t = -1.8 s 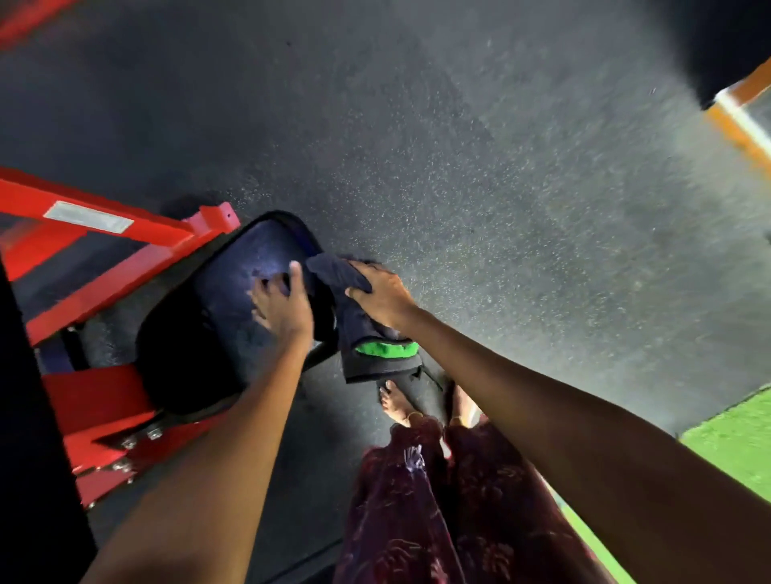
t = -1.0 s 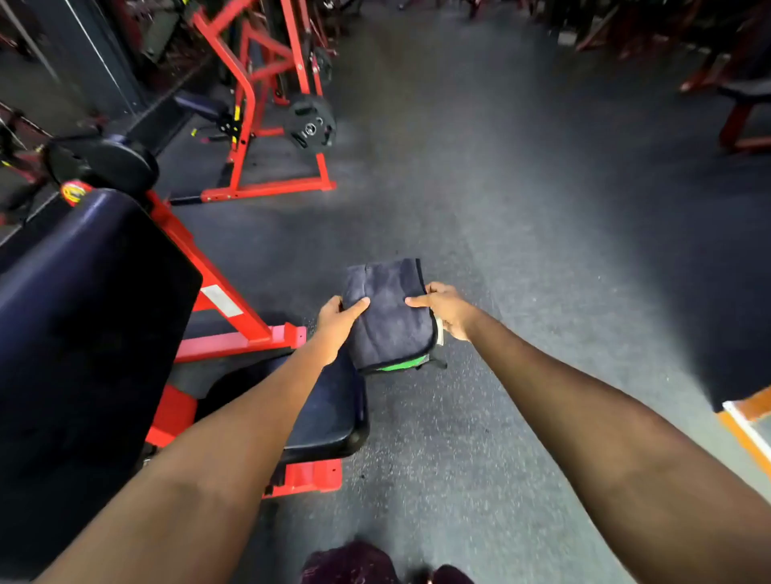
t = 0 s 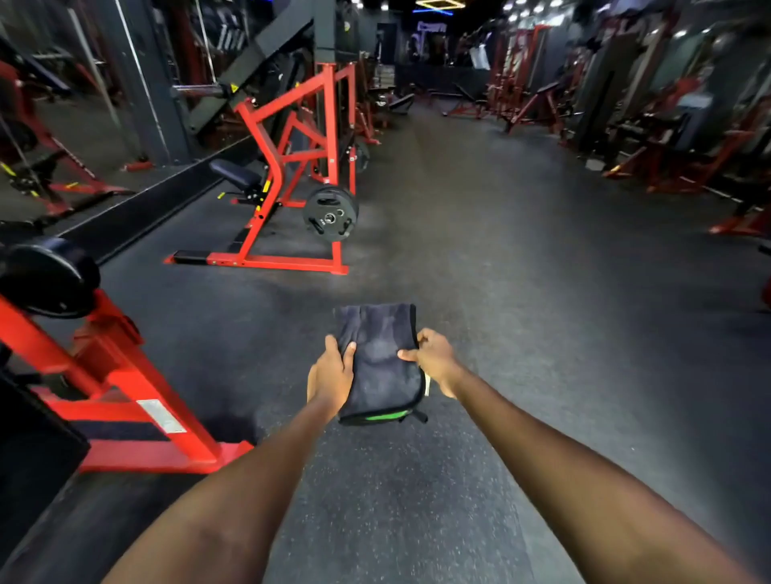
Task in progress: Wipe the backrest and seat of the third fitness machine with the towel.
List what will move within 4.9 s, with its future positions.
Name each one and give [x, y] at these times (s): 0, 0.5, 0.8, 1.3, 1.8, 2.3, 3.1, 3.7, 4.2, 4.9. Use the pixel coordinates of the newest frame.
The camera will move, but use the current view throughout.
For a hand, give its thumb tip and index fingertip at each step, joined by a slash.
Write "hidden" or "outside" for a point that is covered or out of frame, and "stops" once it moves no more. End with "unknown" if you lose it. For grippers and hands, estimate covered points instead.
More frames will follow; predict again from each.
dark grey towel with green lining: [379, 362] [321, 280] [300, 237] [233, 211] [175, 188] [112, 161] [102, 146] [116, 135] [167, 123] [232, 114]
left hand: [350, 343]/[338, 353] [298, 270]/[289, 279] [280, 226]/[272, 235] [215, 205]/[206, 211] [157, 182]/[148, 183] [97, 159]/[86, 155] [87, 146]/[82, 139] [104, 132]/[103, 128] [159, 122]/[162, 119] [228, 113]/[234, 110]
right hand: [395, 357]/[411, 350] [334, 277]/[344, 269] [312, 235]/[318, 225] [242, 208]/[247, 200] [184, 184]/[185, 182] [120, 159]/[120, 155] [112, 146]/[115, 141] [125, 135]/[128, 131] [172, 122]/[174, 120] [234, 111]/[237, 113]

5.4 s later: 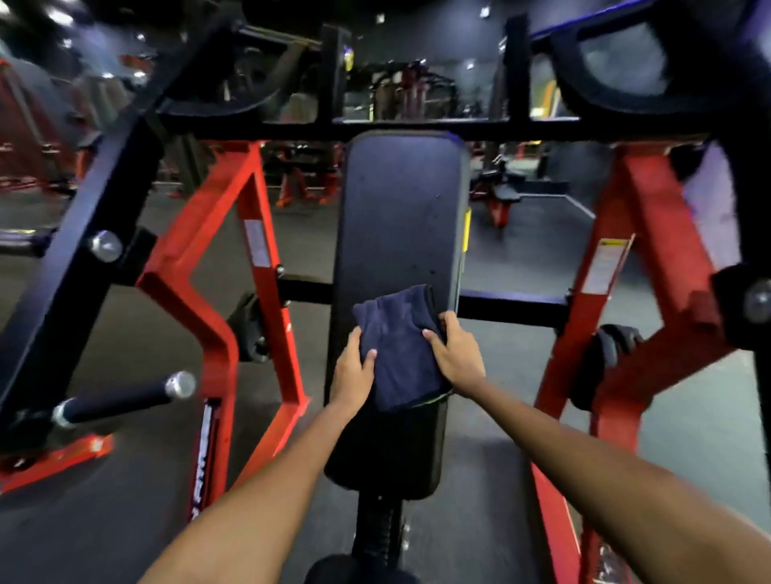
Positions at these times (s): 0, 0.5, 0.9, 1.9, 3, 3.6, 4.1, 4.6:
dark grey towel with green lining: [402, 348] [432, 225] [432, 188] [437, 207] [422, 176] [392, 193] [374, 163] [400, 167]
left hand: [373, 351]/[358, 327] [408, 236]/[391, 224] [397, 198]/[379, 192] [384, 218]/[368, 198] [388, 231]/[368, 216] [388, 230]/[369, 222] stops
right hand: [425, 330]/[436, 325] [450, 195]/[448, 172] [409, 189]/[438, 169] [423, 224]/[407, 191] [390, 184]/[388, 154] [384, 215]/[360, 195] [356, 178]/[339, 157] [379, 183]/[361, 154]

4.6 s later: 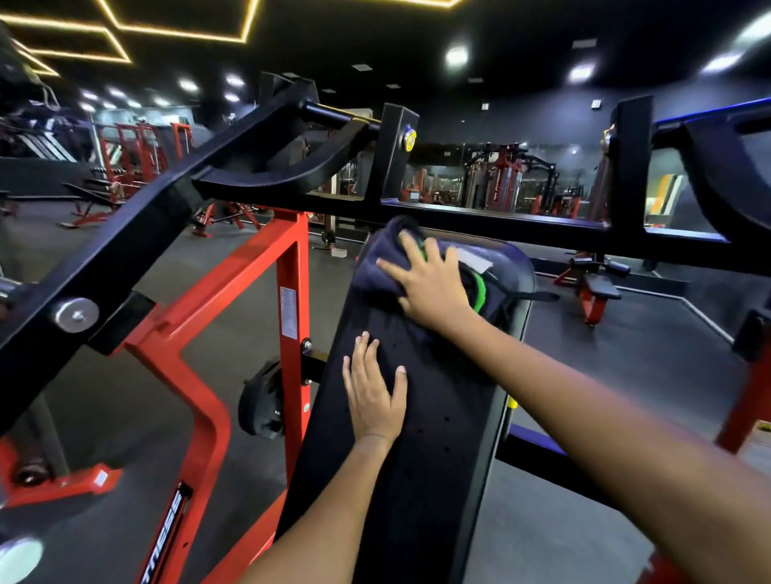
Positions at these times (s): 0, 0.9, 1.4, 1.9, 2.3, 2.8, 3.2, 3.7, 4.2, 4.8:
dark grey towel with green lining: [431, 277] [479, 295] [486, 316] [473, 403] [454, 481] [455, 434] [424, 421] [427, 372] [402, 381] [383, 371]
left hand: [398, 365]/[376, 342] [390, 377]/[373, 341] [392, 379]/[373, 344] [389, 381]/[370, 341] [372, 379]/[370, 343] [397, 516]/[349, 437] [402, 523]/[348, 439] [399, 547]/[349, 460] [393, 573]/[349, 483] [393, 572]/[342, 498]
right hand: [398, 294]/[380, 253] [465, 311]/[453, 264] [471, 333]/[458, 287] [458, 415]/[435, 371] [443, 506]/[406, 468] [441, 446]/[408, 401] [415, 452]/[383, 410] [414, 398]/[387, 358] [387, 396]/[358, 363] [361, 388]/[344, 349]

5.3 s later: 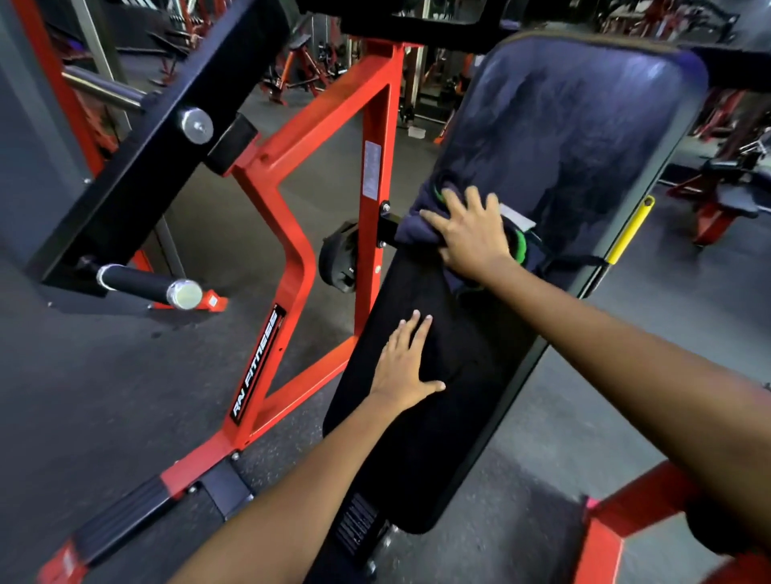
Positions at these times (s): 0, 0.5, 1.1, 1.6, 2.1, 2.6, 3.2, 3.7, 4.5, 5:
dark grey towel with green lining: [464, 236] [464, 249] [494, 238] [523, 231] [533, 234] [556, 190] [574, 117] [616, 172] [540, 319] [499, 387]
left hand: [442, 383]/[425, 314] [428, 379]/[423, 316] [427, 332]/[401, 284] [497, 233]/[434, 184] [492, 235]/[444, 194] [491, 233]/[445, 192] [490, 234]/[445, 193] [483, 231]/[445, 196] [478, 232]/[442, 192] [468, 239]/[441, 190]
right hand: [444, 245]/[431, 209] [443, 253]/[429, 226] [461, 264]/[458, 220] [492, 255]/[480, 209] [515, 258]/[491, 216] [524, 206]/[514, 164] [547, 110]/[548, 61] [586, 178]/[596, 124] [528, 330]/[536, 281] [482, 399]/[462, 356]

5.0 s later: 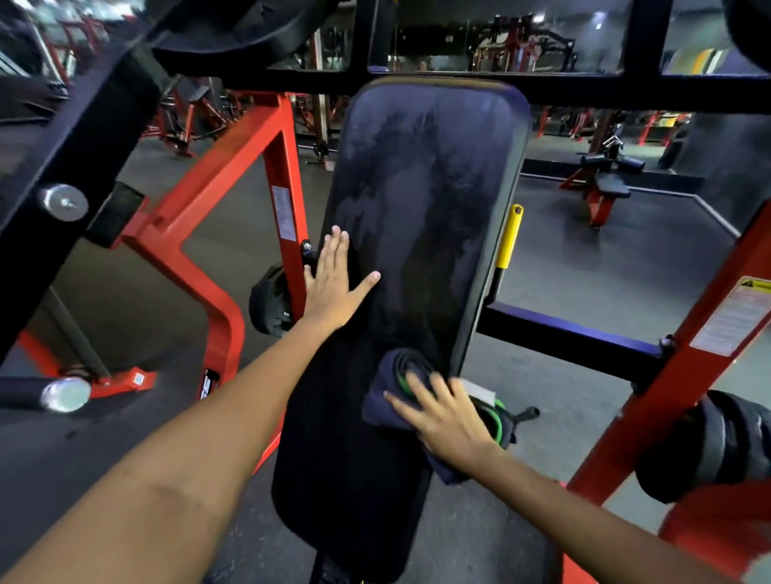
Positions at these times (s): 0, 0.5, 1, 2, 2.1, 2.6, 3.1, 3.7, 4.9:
dark grey towel with green lining: [434, 409] [424, 427] [424, 378] [412, 352] [392, 336] [382, 344] [373, 351] [356, 380] [339, 451]
left hand: [375, 273]/[340, 231] [364, 351]/[338, 302] [363, 412]/[336, 359] [362, 478]/[336, 413] [364, 477]/[337, 413] [371, 496]/[338, 434] [367, 497]/[338, 435] [337, 522]/[337, 445] [298, 525]/[296, 465]
right hand: [421, 425]/[392, 387] [417, 443]/[384, 413] [413, 390]/[385, 356] [398, 365]/[373, 327] [375, 361]/[361, 319] [369, 375]/[352, 334] [359, 373]/[341, 336] [349, 399]/[327, 363] [326, 454]/[316, 410]

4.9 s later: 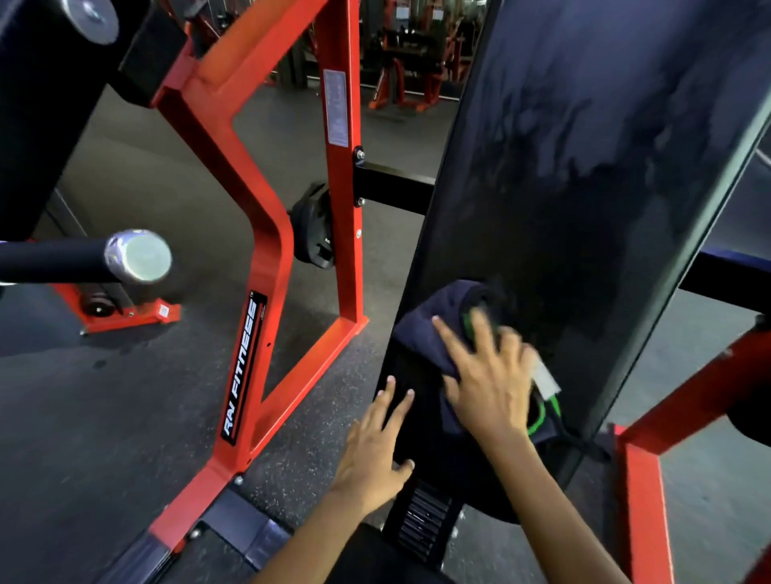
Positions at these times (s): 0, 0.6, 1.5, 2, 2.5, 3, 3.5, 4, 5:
dark grey towel with green lining: [476, 367] [502, 335] [496, 393] [520, 389] [555, 380] [596, 360] [558, 353] [540, 429] [434, 432]
left hand: [413, 455]/[410, 386] [407, 454]/[411, 386] [458, 333]/[460, 288] [475, 317]/[497, 278] [480, 319]/[494, 280] [478, 317]/[491, 280] [480, 318]/[492, 280] [480, 321]/[494, 284] [483, 320]/[498, 279]
right hand: [452, 372]/[445, 316] [471, 336]/[488, 282] [477, 389]/[505, 345] [500, 385]/[524, 341] [539, 367]/[575, 328] [581, 337]/[632, 307] [536, 343]/[576, 303] [524, 406]/[572, 387] [438, 409]/[486, 423]

